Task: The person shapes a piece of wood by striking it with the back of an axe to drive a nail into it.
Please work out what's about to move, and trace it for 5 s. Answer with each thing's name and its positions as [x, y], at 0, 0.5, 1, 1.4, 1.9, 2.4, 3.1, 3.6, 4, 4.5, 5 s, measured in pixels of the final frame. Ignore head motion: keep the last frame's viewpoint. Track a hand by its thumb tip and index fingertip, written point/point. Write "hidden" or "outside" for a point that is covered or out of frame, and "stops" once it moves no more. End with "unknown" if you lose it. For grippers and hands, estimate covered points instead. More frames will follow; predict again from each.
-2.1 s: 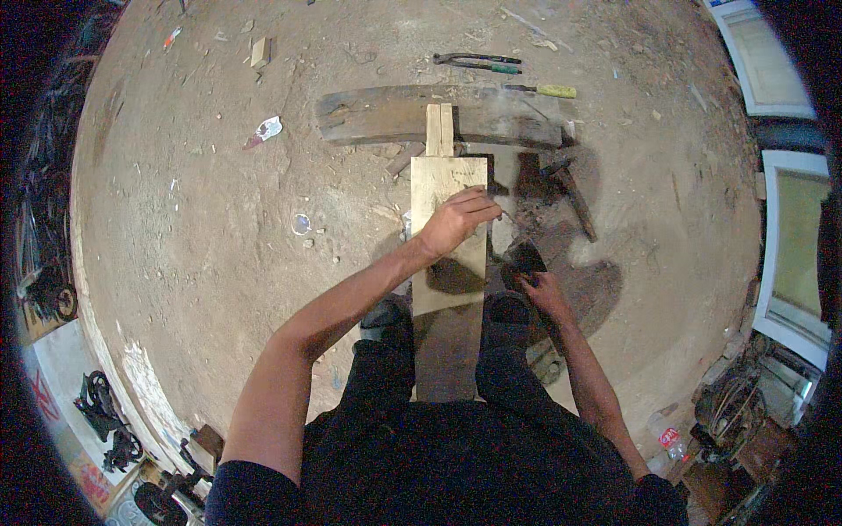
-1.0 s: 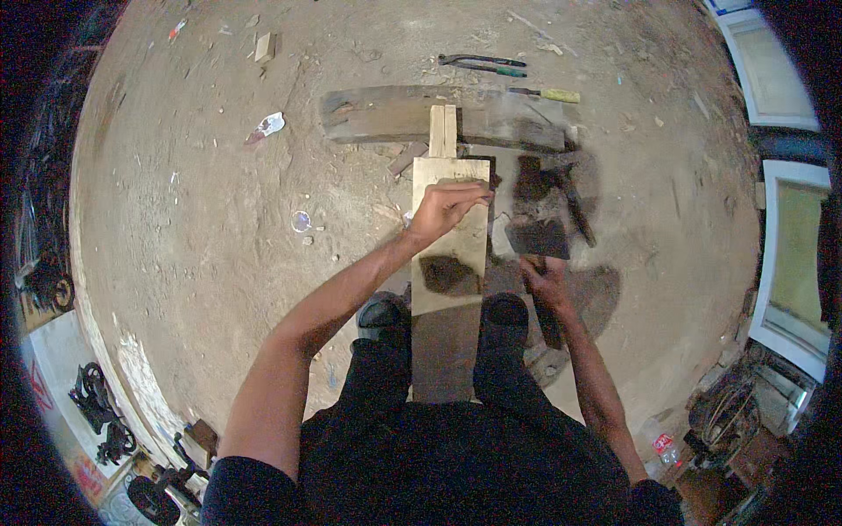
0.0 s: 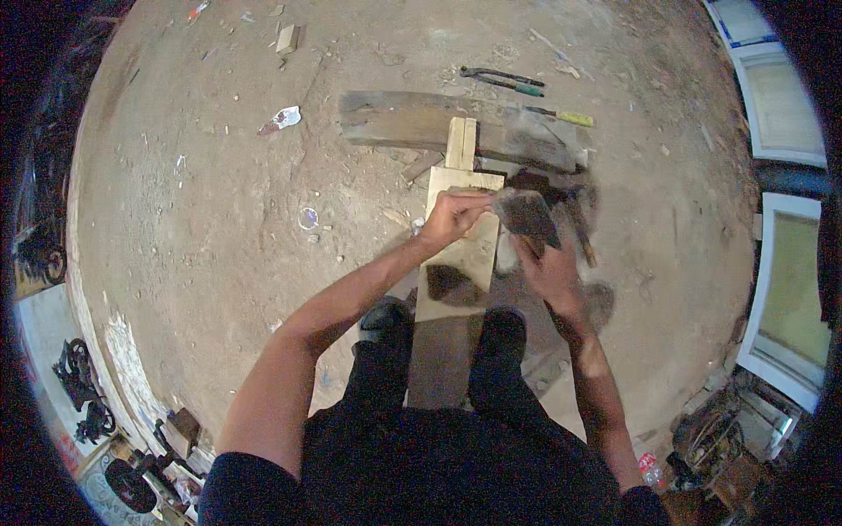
axe with dark head and wooden handle: [529, 224] [543, 232] [514, 221] [514, 215] [536, 228] [529, 231] [545, 230] [532, 229] [533, 226] [537, 241] [521, 241]
right hand: [520, 244]/[521, 233] [520, 244]/[520, 229] [509, 239]/[516, 220] [508, 235]/[517, 224] [512, 250]/[518, 232] [518, 246]/[531, 236] [521, 252]/[527, 248] [513, 249]/[521, 241] [515, 249]/[521, 246] [509, 260]/[522, 251] [513, 253]/[522, 248]

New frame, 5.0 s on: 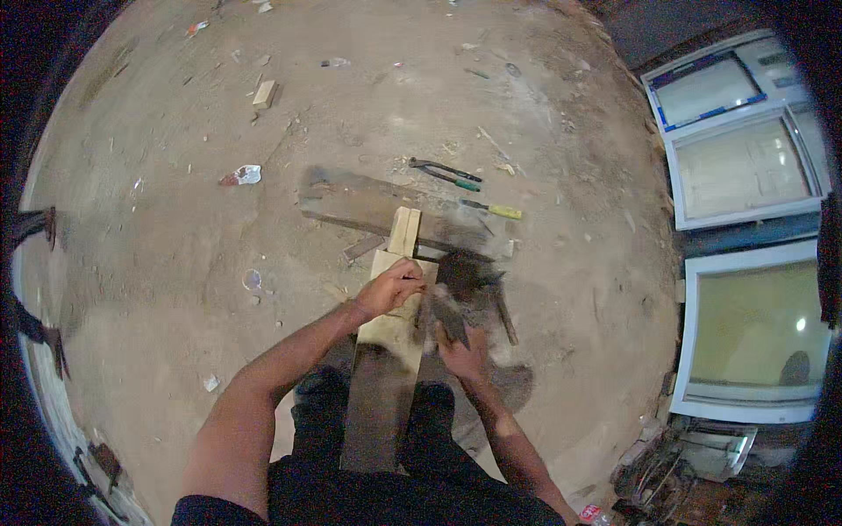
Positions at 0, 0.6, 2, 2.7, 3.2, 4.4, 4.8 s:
axe with dark head and wooden handle: [449, 320] [429, 322] [422, 317] [425, 308] [431, 308] [451, 339] [449, 339]
thin metal nail: [425, 289] [416, 285] hidden hidden [408, 285] hidden [441, 314]
left hand: [418, 293]/[424, 285] [407, 288]/[417, 283] [383, 289]/[406, 277] [393, 286]/[405, 279] [398, 284]/[410, 280] [421, 361]/[434, 356] [410, 323]/[433, 318]
right hand: [441, 330]/[449, 326] [423, 336]/[435, 321] [419, 342]/[433, 325] [424, 334]/[439, 319] [430, 326]/[440, 319] [444, 360]/[451, 363] [442, 359]/[451, 363]

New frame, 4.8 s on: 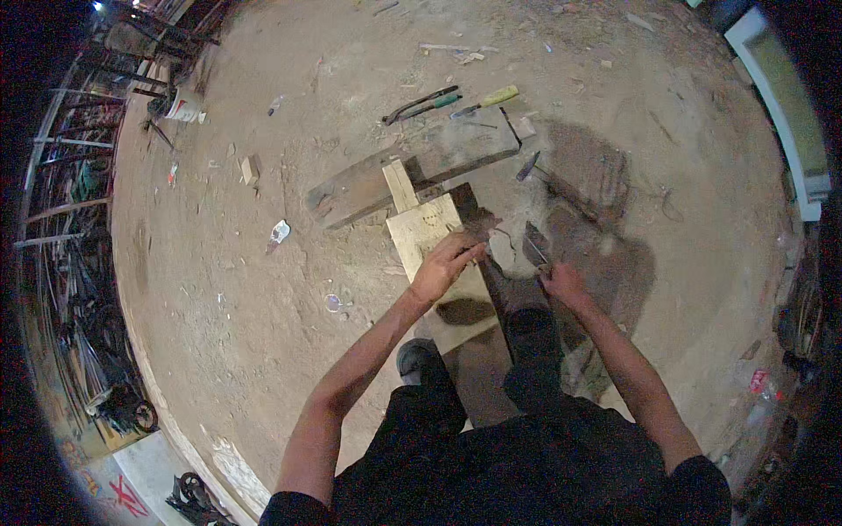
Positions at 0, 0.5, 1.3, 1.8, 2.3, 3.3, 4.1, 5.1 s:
axe with dark head and wooden handle: [537, 250] [537, 251] [538, 247] [523, 228] [508, 230] [480, 240] [501, 236] [523, 229]
thin metal nail: [491, 237] [483, 235] [479, 228] [467, 224] [468, 222] hidden [464, 224] [466, 223]
left hand: [467, 262]/[483, 245] [464, 258]/[478, 236] [461, 246]/[472, 230] [456, 230]/[460, 218] [457, 226]/[460, 215] [451, 233]/[456, 222] [454, 227]/[459, 217] [457, 229]/[458, 219]
right hand: [539, 274]/[552, 273] [538, 274]/[552, 272] [540, 275]/[552, 270] [505, 253]/[509, 238] [491, 246]/[498, 233] [481, 255]/[490, 240] [497, 246]/[502, 236] [541, 261]/[544, 250]

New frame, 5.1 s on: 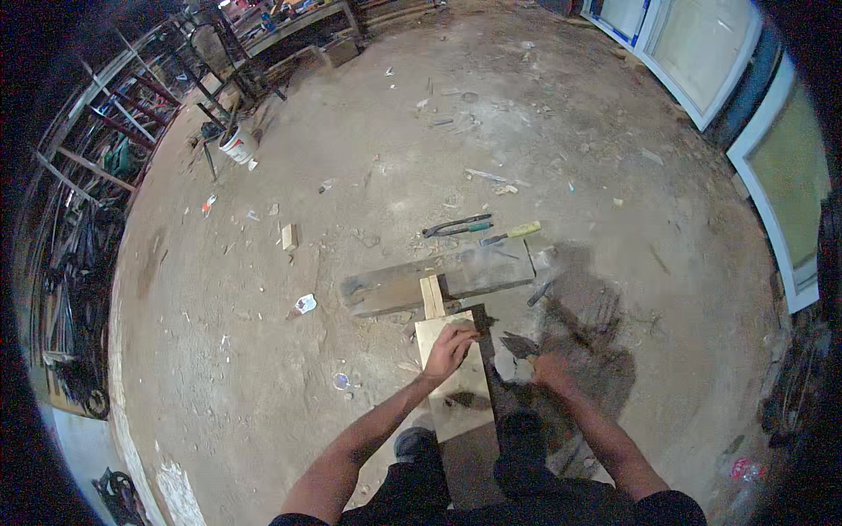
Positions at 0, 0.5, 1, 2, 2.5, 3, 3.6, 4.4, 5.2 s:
axe with dark head and wooden handle: [522, 347] [521, 350] [522, 353] [525, 351] [553, 345] [501, 344] [515, 338] [532, 351] [533, 325]
right hand: [535, 375]/[538, 366] [533, 381]/[537, 370] [532, 381]/[534, 374] [527, 375]/[532, 368] [557, 357]/[552, 360] [502, 361]/[505, 354] [510, 362]/[509, 348] [514, 367]/[516, 354] [522, 361]/[515, 361]

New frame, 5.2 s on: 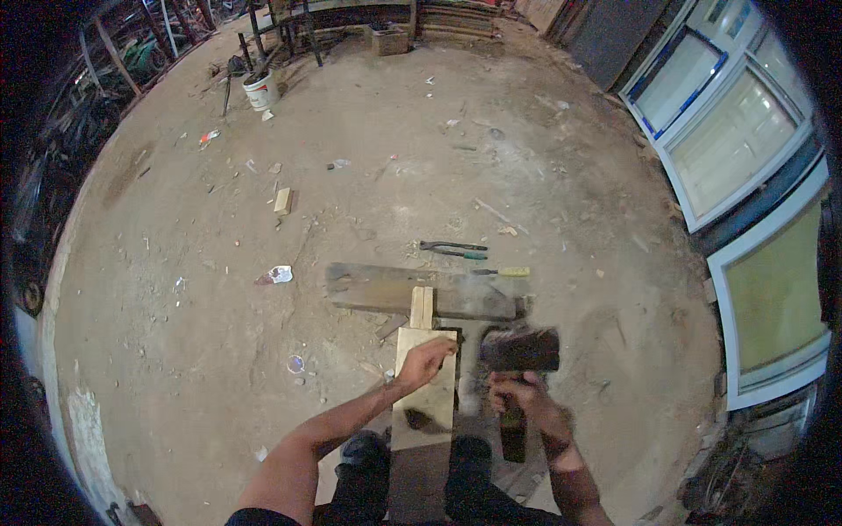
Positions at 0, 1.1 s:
right hand: [502, 387]/[493, 387] [483, 389]/[486, 397]

